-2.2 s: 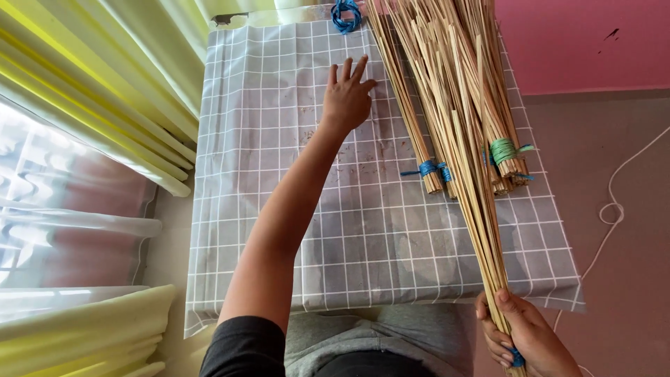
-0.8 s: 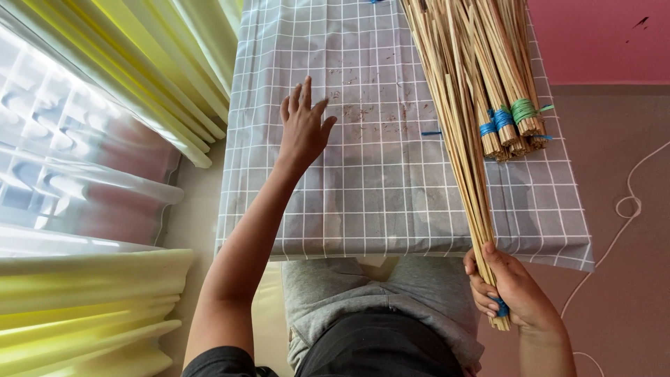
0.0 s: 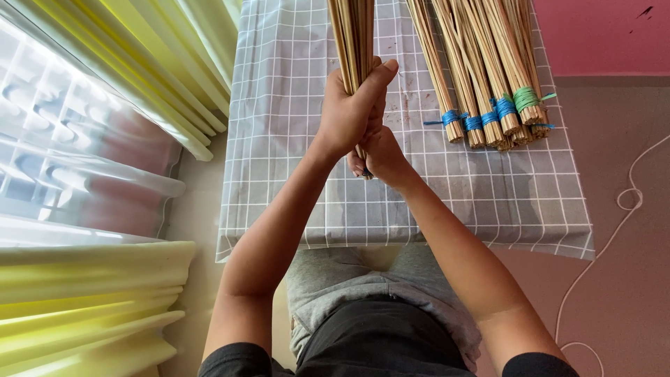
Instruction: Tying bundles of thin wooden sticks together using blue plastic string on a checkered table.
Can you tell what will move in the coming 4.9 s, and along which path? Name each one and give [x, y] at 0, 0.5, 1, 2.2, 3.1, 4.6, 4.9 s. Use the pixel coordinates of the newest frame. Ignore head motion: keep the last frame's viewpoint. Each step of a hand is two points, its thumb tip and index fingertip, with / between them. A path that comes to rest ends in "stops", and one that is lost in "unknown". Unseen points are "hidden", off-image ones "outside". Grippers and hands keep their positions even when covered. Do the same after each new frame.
bundle of thin wooden sticks: [354, 52] [356, 51] [262, 39] [266, 95] [280, 100] [287, 107] [286, 102]
blue plastic string: [405, 206] [355, 160] [359, 145] [482, 14] [396, 37] [373, 161] [373, 161]
left hand: [394, 64]/[372, 102] [389, 62]/[368, 95] outside/[263, 39] [296, 94]/[285, 123] [297, 97]/[295, 127] [305, 110]/[303, 141] [301, 104]/[302, 129]
right hand: [350, 129]/[363, 163] [353, 156]/[357, 151] [371, 154]/[370, 150] outside outside [403, 195]/[403, 185] [413, 176]/[410, 177]

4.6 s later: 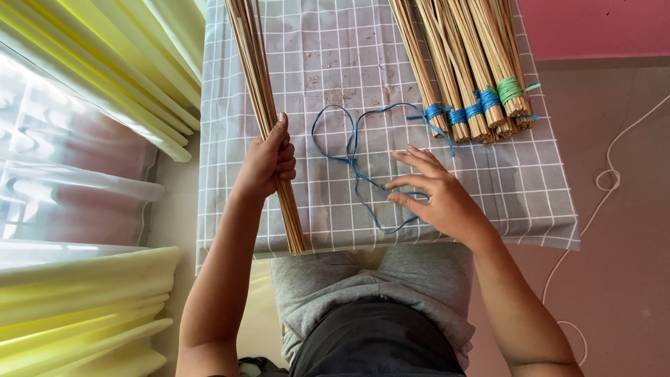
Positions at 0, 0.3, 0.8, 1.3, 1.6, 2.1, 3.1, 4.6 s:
bundle of thin wooden sticks: [264, 110] [261, 104] [268, 86] [252, 93] [256, 96] [265, 108] [277, 111] [277, 111]
blue plastic string: [361, 162] [361, 162] [361, 162] [361, 162] [361, 162] [361, 162] [361, 162] [393, 154]
left hand: [283, 113]/[283, 145] [279, 106]/[281, 132] [290, 77]/[290, 105] [273, 102]/[271, 107] [267, 114]/[258, 111] [282, 119]/[256, 109] [315, 132]/[318, 125] [362, 158]/[369, 156]
right hand: [391, 199]/[390, 188] [400, 178]/[397, 178] [280, 178]/[283, 161] [258, 160]/[269, 151] [274, 151]/[282, 145] [272, 147]/[281, 138] [450, 120]/[452, 116] [424, 140]/[429, 136]

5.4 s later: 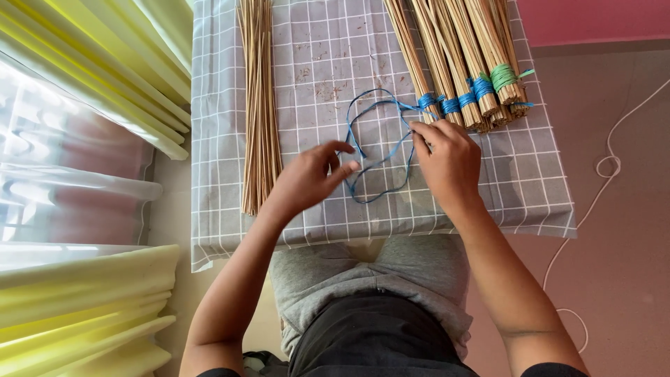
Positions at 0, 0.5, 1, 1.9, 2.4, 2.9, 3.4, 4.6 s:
blue plastic string: [381, 149] [380, 151] [371, 157] [368, 163] [368, 161] [380, 169] stops
bundle of thin wooden sticks: [405, 40] [405, 40] [405, 40] [405, 40] [405, 40] [405, 40] [405, 40] [311, 79]
blue plastic string: [426, 101] [426, 101] [426, 101] [426, 101] [426, 101] [426, 101] [426, 101] [364, 191]
left hand: [354, 166]/[352, 153] [372, 163]/[370, 167] [340, 138]/[352, 102] [347, 130]/[364, 106] [326, 141]/[320, 142] [342, 134]/[340, 132] [349, 151]/[345, 148] [336, 97]/[355, 117]
right hand: [417, 135]/[412, 128] [411, 150]/[406, 144] [391, 168]/[390, 158] [399, 155]/[410, 143] [404, 157]/[412, 152] [458, 98]/[467, 101] [408, 86]/[429, 89] [368, 153]/[355, 177]

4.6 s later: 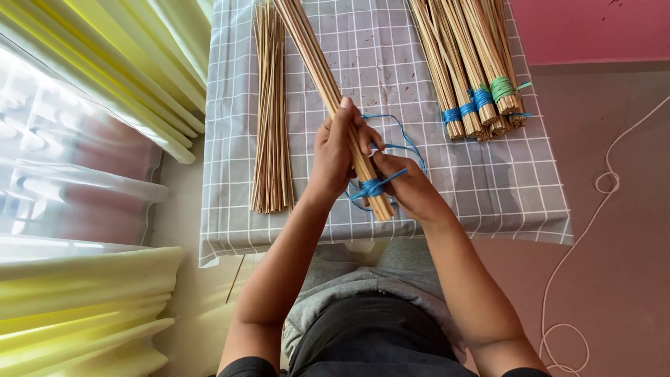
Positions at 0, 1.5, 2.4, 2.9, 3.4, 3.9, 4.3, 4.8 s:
bundle of thin wooden sticks: [325, 84] [359, 84] [367, 84] [331, 65] [335, 70] [310, 56] [235, 69] [231, 98]
blue plastic string: [372, 187] [347, 189] [343, 191] [360, 173] [367, 180] [374, 200] [461, 119] [388, 135]
left hand: [348, 99]/[365, 120] [363, 92]/[369, 125] [366, 88]/[369, 122] [334, 69]/[349, 98] [348, 76]/[359, 108] [321, 56]/[337, 88] [222, 39]/[250, 69] [251, 113]/[257, 139]
right hand: [376, 153]/[363, 176] [366, 192]/[360, 188] [357, 196]/[350, 193] [369, 185]/[361, 185] [384, 164]/[348, 174] [373, 171]/[352, 180] [455, 121]/[437, 127] [376, 131]/[377, 134]

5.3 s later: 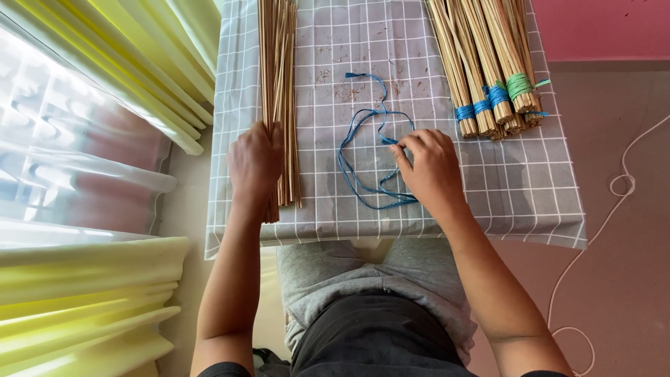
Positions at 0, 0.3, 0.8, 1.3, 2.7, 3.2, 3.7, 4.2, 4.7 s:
bundle of thin wooden sticks: [500, 31] [500, 31] [500, 31] [500, 31] [500, 31] [500, 31] [516, 28] [448, 62] [344, 80]
green plastic string: [518, 86] [518, 86] [518, 86] [518, 86] hidden hidden [520, 88] [475, 158] [371, 197]
left hand: [275, 124]/[273, 146] [280, 128]/[272, 138] [295, 130]/[265, 119] [301, 120]/[264, 106] [291, 124]/[283, 105] [292, 126]/[286, 106] [294, 125]/[286, 105] [362, 124]/[363, 96] [361, 86]/[368, 112]
right hand: [393, 147]/[399, 148] [394, 151]/[398, 151] [393, 161]/[396, 162] [392, 165]/[394, 166] [518, 53]/[526, 59] [518, 55]/[535, 59] [532, 65]/[532, 81] [471, 108]/[446, 126] [406, 157]/[393, 163]

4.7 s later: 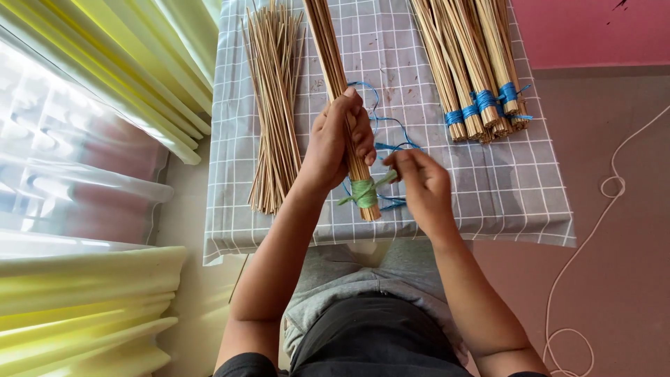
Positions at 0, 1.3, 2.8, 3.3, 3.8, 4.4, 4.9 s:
bundle of thin wooden sticks: [335, 82] [318, 63] [131, 91] [144, 107] [167, 121] [192, 120] [234, 108]
green plastic string: [363, 192] [354, 190] [411, 214] hidden hidden [385, 142] [391, 147]
left hand: [353, 90]/[360, 115] [324, 60]/[333, 98] [122, 84]/[151, 98] [148, 102]/[179, 118] [179, 120]/[205, 138] [210, 125]/[233, 145] [253, 121]/[258, 144]
right hand: [397, 158]/[385, 164] [359, 196]/[345, 195] [435, 216]/[436, 228] unknown

